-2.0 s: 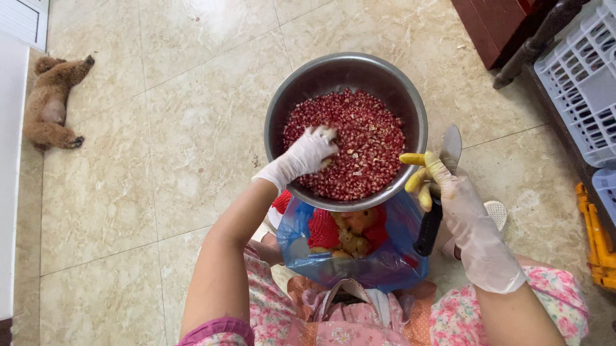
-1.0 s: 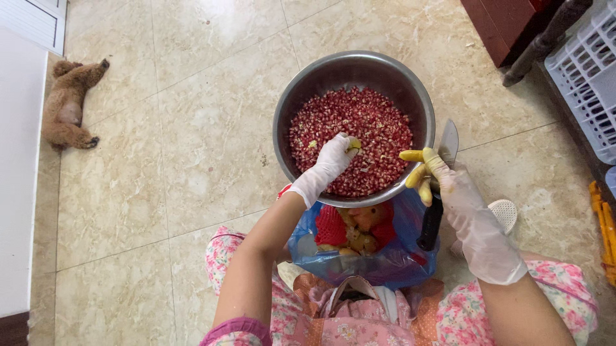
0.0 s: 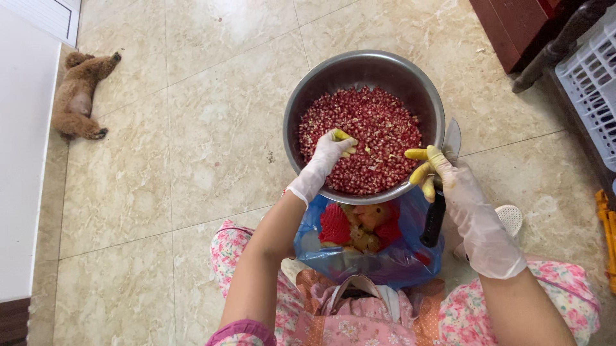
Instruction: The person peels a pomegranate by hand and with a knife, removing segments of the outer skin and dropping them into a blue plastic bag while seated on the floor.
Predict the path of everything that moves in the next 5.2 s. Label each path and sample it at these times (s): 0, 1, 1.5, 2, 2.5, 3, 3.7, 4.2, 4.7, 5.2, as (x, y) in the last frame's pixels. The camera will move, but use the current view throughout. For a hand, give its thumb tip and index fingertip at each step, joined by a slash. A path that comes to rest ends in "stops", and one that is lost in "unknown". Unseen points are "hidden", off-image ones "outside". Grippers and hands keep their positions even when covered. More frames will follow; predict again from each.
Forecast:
black-handled kitchen knife: (442, 185) (419, 193) (425, 194) (432, 193) (430, 191) (434, 190) stops
left hand: (353, 138)/(350, 138) (352, 157)/(356, 148) (331, 159)/(329, 151) (320, 144)/(316, 144) (331, 147)/(329, 146) (365, 153)/(363, 148) (372, 160)/(372, 157) (364, 155)/(362, 150) (349, 148)/(351, 149) (358, 241)/(360, 211)
right hand: (434, 146)/(409, 157) (403, 160)/(387, 164) (410, 160)/(393, 168) (419, 157)/(403, 162) (416, 155)/(398, 166) (423, 154)/(403, 163) stops

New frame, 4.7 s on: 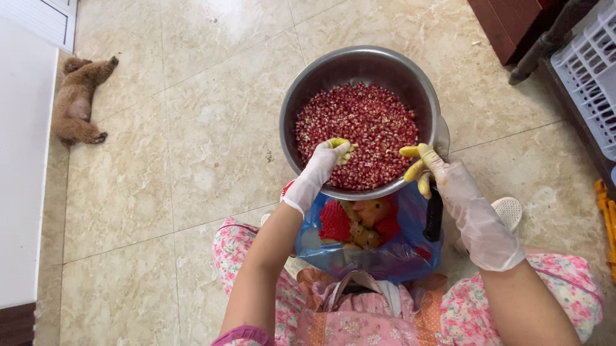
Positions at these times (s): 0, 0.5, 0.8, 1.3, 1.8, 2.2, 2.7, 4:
left hand: (347, 143)/(349, 144) (357, 235)/(359, 206) (357, 173)/(357, 161) (352, 146)/(352, 142) (353, 153)/(356, 151) (365, 164)/(365, 161) (392, 167)/(391, 159) (361, 152)/(362, 153)

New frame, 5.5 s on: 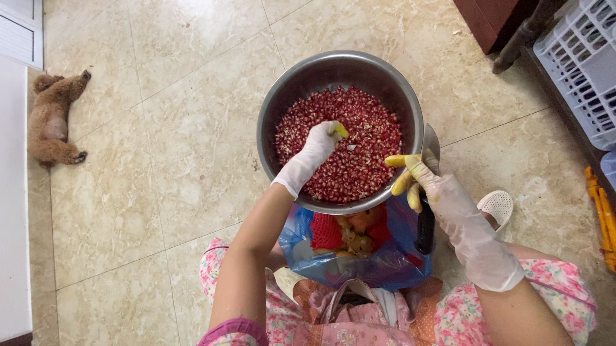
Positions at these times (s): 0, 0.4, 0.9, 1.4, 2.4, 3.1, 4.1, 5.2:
black-handled kitchen knife: (427, 189) (430, 190) (438, 187) (437, 184) (433, 185) (434, 187) (437, 185) (411, 191)
left hand: (339, 132)/(344, 130) (355, 145)/(354, 142) (353, 125)/(360, 122) (354, 122)/(355, 121) (352, 113)/(352, 114) (337, 127)/(332, 125) (345, 120)/(348, 122) (303, 153)/(305, 151)
right hand: (413, 156)/(390, 164) (415, 157)/(392, 164) (424, 153)/(399, 160) (425, 149)/(398, 158) (420, 150)/(396, 158) (419, 151)/(396, 161) (421, 150)/(398, 159) (391, 159)/(377, 168)

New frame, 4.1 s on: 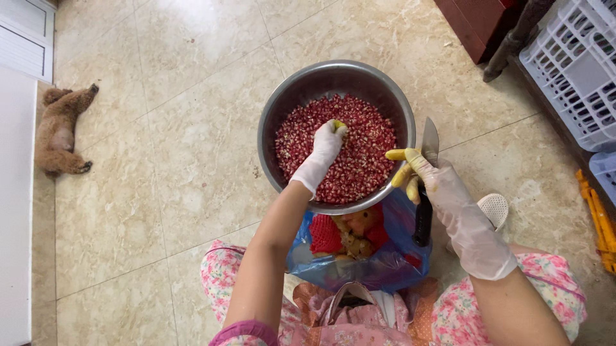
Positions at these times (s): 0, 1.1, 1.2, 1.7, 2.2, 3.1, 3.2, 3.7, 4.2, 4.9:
black-handled kitchen knife: (426, 183) (403, 190) (402, 188) (404, 185) (408, 188) (405, 188) (406, 187) (411, 182) (378, 173) (374, 183)
yellow-red pomegranate: hidden hidden hidden hidden hidden hidden hidden hidden (281, 169) (260, 173)
red foam fruit net: (277, 207) (277, 207) (277, 207) (277, 207) (277, 207) (277, 207) (277, 207) (277, 207) (280, 168) (264, 167)
left hand: (342, 127)/(345, 128) (302, 158)/(304, 156) (295, 149)/(296, 149) (295, 135)/(295, 134) (300, 140)/(298, 139) (301, 127)/(303, 122) (307, 131)/(306, 123) (293, 155)/(287, 146) (305, 176)/(279, 159) (249, 177)/(254, 167)
right hand: (411, 149)/(390, 159) (384, 159)/(371, 169) (384, 157)/(370, 168) (387, 154)/(371, 167) (392, 153)/(374, 164) (390, 155)/(372, 166) (389, 154)/(372, 164) (393, 153)/(382, 162) (365, 151)/(358, 158) (355, 168)/(356, 166)

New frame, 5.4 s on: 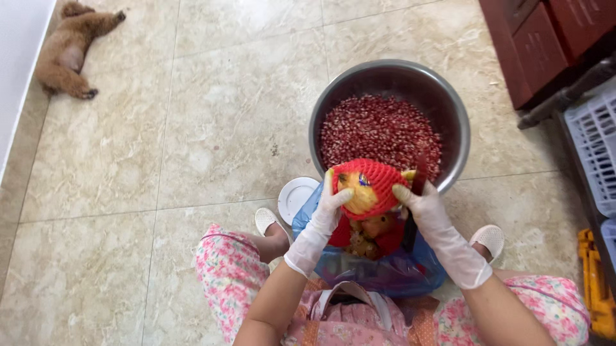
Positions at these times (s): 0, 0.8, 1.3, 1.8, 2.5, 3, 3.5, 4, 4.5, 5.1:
black-handled kitchen knife: (415, 202) (471, 206) hidden hidden (490, 238) (486, 256) (476, 232) (471, 214) (464, 195) (490, 277)
yellow-red pomegranate: (362, 190) (345, 194) (396, 192) (403, 164) (428, 166) (440, 186) (436, 191) (433, 177) (425, 179) (429, 181)
red foam fruit net: (373, 183) (410, 199) (408, 238) (406, 270) stops
left hand: (350, 191)/(345, 163) (310, 177)/(348, 172) (366, 193)/(396, 169) (375, 155)/(406, 143) (438, 203)/(420, 136) (445, 216)/(434, 157) (446, 222)/(431, 162) (453, 204)/(421, 156) (450, 197)/(411, 165) (449, 200)/(415, 160)
right hand: (396, 186)/(397, 177) (441, 196)/(441, 192) (388, 247)/(391, 240) (424, 230)/(413, 217) (476, 215)/(468, 171) (466, 218)/(459, 187) (469, 230)/(460, 198) (461, 226)/(472, 190) (458, 215)/(467, 187) (499, 214)/(480, 189)

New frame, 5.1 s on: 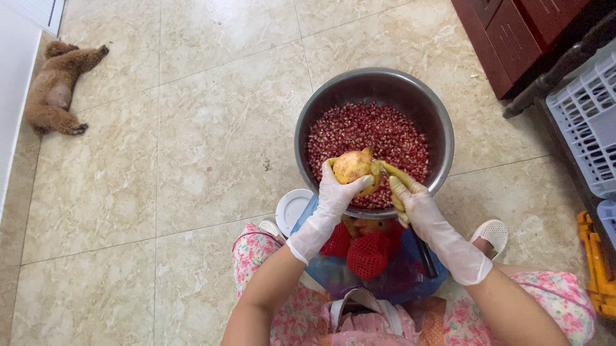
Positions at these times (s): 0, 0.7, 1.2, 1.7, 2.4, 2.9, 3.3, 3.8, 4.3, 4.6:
black-handled kitchen knife: (412, 229) (424, 247) (397, 200) (408, 202) (407, 203) (428, 227) (433, 228) (404, 209) (413, 222) (422, 220)
yellow-red pomegranate: (354, 171) (348, 172) (358, 180) (355, 187) (360, 179) (373, 189) (370, 183) (363, 180) stops
small round piece of pomegranate peel: (375, 168) (353, 276) stops
left hand: (369, 180)/(342, 159) (347, 184)/(340, 153) (364, 197)/(351, 159) (336, 171)/(359, 169) (349, 180)/(353, 159) (344, 164)/(383, 171) (347, 166)/(368, 166) (358, 176)/(355, 158) (370, 183)/(352, 161) (365, 186)/(357, 156)
right hand: (399, 178)/(387, 165) (393, 209)/(386, 183) (391, 203)/(384, 179) (399, 208)/(388, 179) (397, 198)/(388, 175) (400, 191)/(398, 169) (404, 195)/(397, 168) (389, 203)/(389, 169) (392, 182)/(387, 166) (397, 184)/(387, 173)

